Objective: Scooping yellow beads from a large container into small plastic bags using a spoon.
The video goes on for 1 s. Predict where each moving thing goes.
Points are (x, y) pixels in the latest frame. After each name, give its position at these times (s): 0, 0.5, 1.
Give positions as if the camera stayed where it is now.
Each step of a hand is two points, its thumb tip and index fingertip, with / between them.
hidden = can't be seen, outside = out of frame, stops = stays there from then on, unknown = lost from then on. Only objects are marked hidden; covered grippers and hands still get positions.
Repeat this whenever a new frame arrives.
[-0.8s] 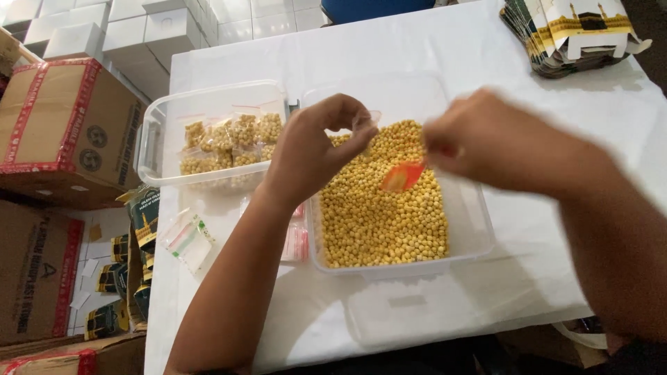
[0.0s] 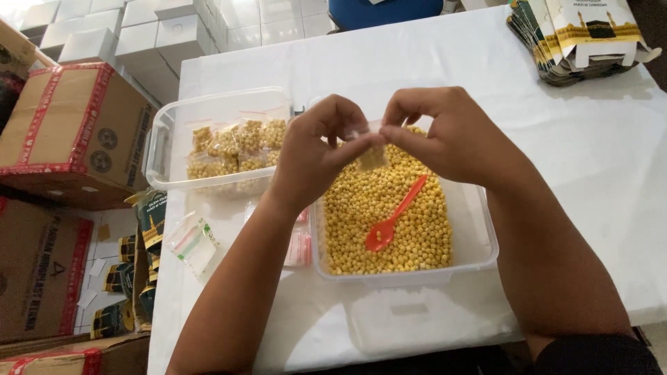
left hand: (383, 139)/(362, 129) (372, 127)/(369, 128) (376, 131)/(370, 130)

